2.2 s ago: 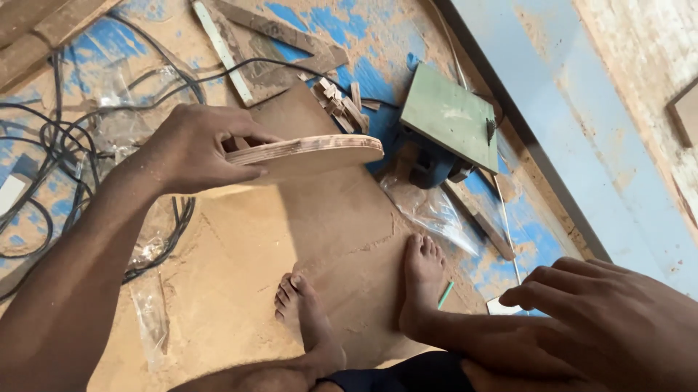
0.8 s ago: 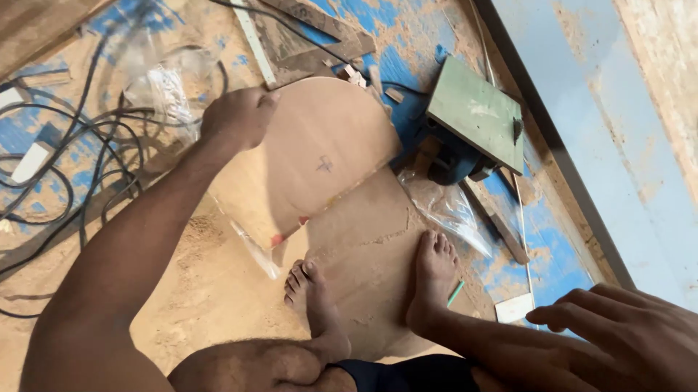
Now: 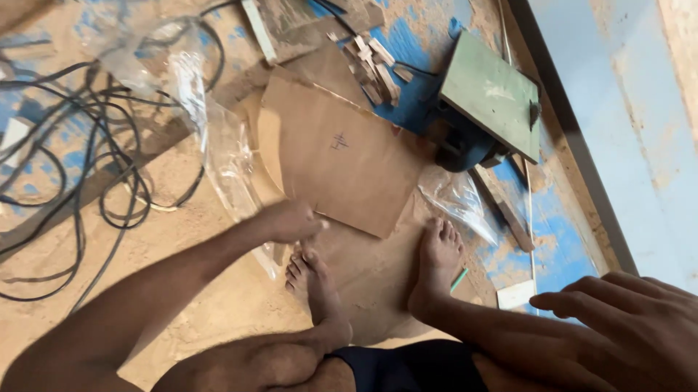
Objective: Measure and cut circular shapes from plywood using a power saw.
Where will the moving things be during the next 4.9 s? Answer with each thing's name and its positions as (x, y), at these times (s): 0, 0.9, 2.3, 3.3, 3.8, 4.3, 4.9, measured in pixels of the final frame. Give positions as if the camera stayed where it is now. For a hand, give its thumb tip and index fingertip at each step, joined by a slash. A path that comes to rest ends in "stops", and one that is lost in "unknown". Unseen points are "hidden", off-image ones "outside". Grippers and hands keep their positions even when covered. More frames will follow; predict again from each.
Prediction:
large plywood board: (336, 152) (305, 151) (234, 121) stops
wooden triangular set square: (305, 22) (305, 22) (305, 22) (188, 97) (108, 149) (251, 149) (257, 143)
left hand: (320, 210)/(312, 216) (261, 172)/(244, 99) (194, 66)/(177, 46) unknown
right hand: (572, 357)/(529, 314) (434, 248)/(426, 236) (368, 202)/(361, 196) (388, 210)/(382, 208) (317, 193)/(309, 193) (377, 204)/(379, 202) (439, 260)/(447, 247)

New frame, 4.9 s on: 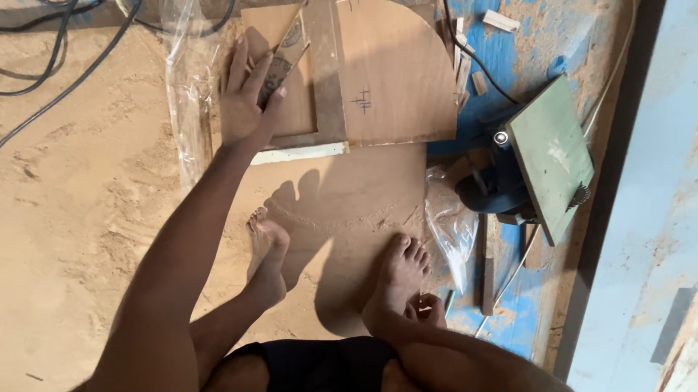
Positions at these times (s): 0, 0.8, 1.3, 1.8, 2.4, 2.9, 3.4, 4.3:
wooden triangular set square: (300, 98) (315, 106) (314, 107) (314, 111) (308, 109) stops
green pencil: (448, 304) (435, 298) (422, 305) (433, 279) (422, 236) (374, 143) (379, 128) (370, 85)
left hand: (279, 91)/(268, 53) (293, 88)/(287, 51) (294, 86)/(287, 53) (299, 85)/(288, 53) (296, 77)/(278, 54) (313, 56)/(300, 26) (308, 56)/(294, 34) (301, 63)/(294, 18)
right hand: (413, 297)/(425, 287) (430, 300)/(439, 302) (418, 288)/(412, 295) (434, 277)/(421, 273) (417, 239)/(409, 227) (373, 146)/(369, 134) (374, 137)/(374, 120) (372, 75)/(364, 75)

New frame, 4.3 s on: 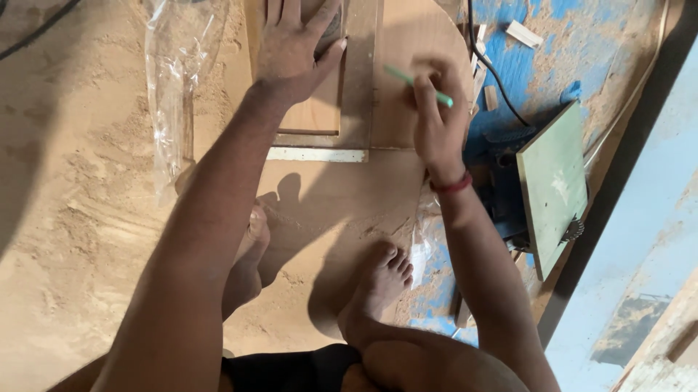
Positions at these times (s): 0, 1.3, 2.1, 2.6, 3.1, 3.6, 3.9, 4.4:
wooden triangular set square: (325, 96) (339, 86) (341, 66) (383, 70) (414, 72) (412, 68) (432, 66) (435, 66)
green pencil: (419, 86) (431, 253) (457, 272) (472, 283) stops
blue circular saw with green base plate: (541, 191) (541, 191) (561, 172) outside outside outside (675, 218) (617, 190)
left hand: (337, 46)/outside (350, 27)/outside (359, 16)/outside (403, 23)/outside (440, 24)/outside (437, 16)/outside (458, 13)/outside (464, 12)/outside
right hand: (423, 75)/(414, 73) (426, 252)/(430, 247) (495, 185)/(493, 182) outside outside/(668, 264) (661, 288)/(603, 251) (635, 273)/(587, 243) (564, 248)/(528, 235)

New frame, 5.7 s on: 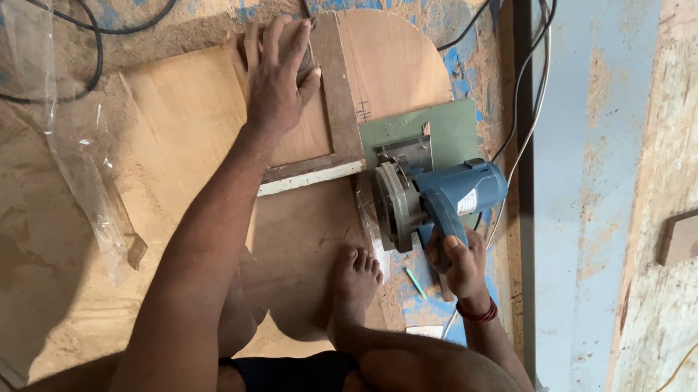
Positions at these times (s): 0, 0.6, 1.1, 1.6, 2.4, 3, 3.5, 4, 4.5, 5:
blue circular saw with green base plate: (431, 187) (431, 181) (428, 174) (462, 181) (426, 188) (425, 185) (421, 173) (445, 183) (422, 191) (413, 177)
left hand: (319, 74)/(305, 22) (319, 77)/(307, 27) (317, 77)/(306, 28) (319, 75)/(306, 24) (314, 76)/(304, 24) (314, 77)/(305, 24) (314, 76)/(306, 24) (309, 70)/(297, 23) (309, 67)/(301, 24) (304, 67)/(292, 21)
right hand: (454, 238)/(435, 251) (451, 229)/(428, 232) (448, 223)/(425, 227) (486, 232)/(460, 224) (446, 240)/(427, 248) (441, 236)/(420, 237) (438, 224)/(417, 230) (466, 231)/(444, 229) (440, 244)/(421, 242) (431, 230)/(414, 242)

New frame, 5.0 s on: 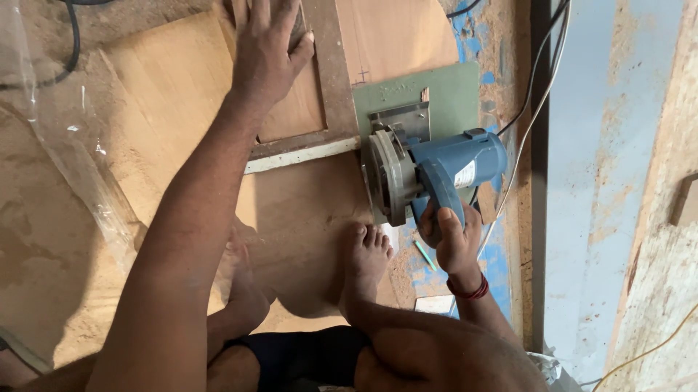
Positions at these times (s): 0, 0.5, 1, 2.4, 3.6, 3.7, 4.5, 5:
large plywood board: (308, 85) (308, 85) (308, 85) (308, 85) (308, 85) (308, 85) (227, 175) (224, 177)
wooden triangular set square: (305, 96) (306, 101) (303, 95) (294, 114) (297, 118) (298, 120) (222, 182) (271, 197)
blue circular saw with green base plate: (428, 156) (425, 143) (458, 180) (406, 92) outside (425, 19) (476, 236) (502, 246)
left hand: (308, 38)/outside (308, 49)/outside (306, 40)/outside (314, 62)/outside (308, 69)/(277, 5) (306, 65)/(280, 8) (230, 125)/(203, 70) (259, 89)/(244, 52)
right hand: (448, 210)/(428, 223) (444, 194)/(422, 198) (485, 224)/(459, 218) (437, 147)/(414, 160) outside (441, 40)/(432, 65) (461, 256)/(460, 256) (487, 265)/(471, 259)

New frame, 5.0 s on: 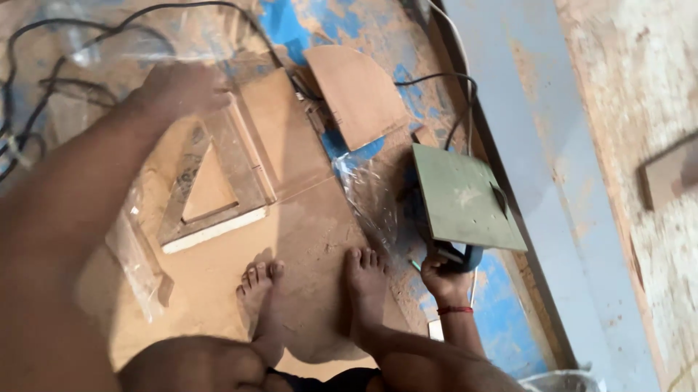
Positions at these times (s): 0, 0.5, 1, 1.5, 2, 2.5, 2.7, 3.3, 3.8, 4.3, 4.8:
large plywood board: (209, 174) (209, 174) (209, 174) (209, 174) (143, 161) (154, 167) stops
wooden triangular set square: (213, 187) (213, 187) (213, 187) (213, 187) (163, 168) (174, 174) stops
green pencil: (417, 266) (417, 266) (417, 266) (417, 266) (417, 266) (417, 266) (417, 266) (440, 258) (438, 258) (456, 279) (442, 292)
blue circular saw with green base plate: (460, 205) (483, 199) stops
small quarter-round plywood piece: (356, 95) (394, 99) (355, 119) (350, 161) (350, 161) (356, 163) (360, 158) (370, 155) (370, 155) (370, 155) (344, 140)
left hand: (232, 104)/(217, 78) (355, 55)/(341, 52) (298, 142)/(289, 139) (291, 211)/(293, 188) (248, 207)/(247, 182) (317, 187)/(304, 180) (311, 188)/(295, 186) (313, 187)/(293, 184) (309, 180)/(319, 160) (325, 181)/(320, 148) (346, 186)/(363, 112)
right hand: (466, 242)/(450, 237) (462, 308)/(447, 302) (387, 266)/(378, 263) (370, 246)/(366, 242) (381, 246)/(376, 243) (396, 247)/(389, 245) (427, 257)/(423, 251) (435, 259)/(438, 248) (438, 262)/(441, 256) (449, 283)/(451, 278) (432, 290)/(434, 286)

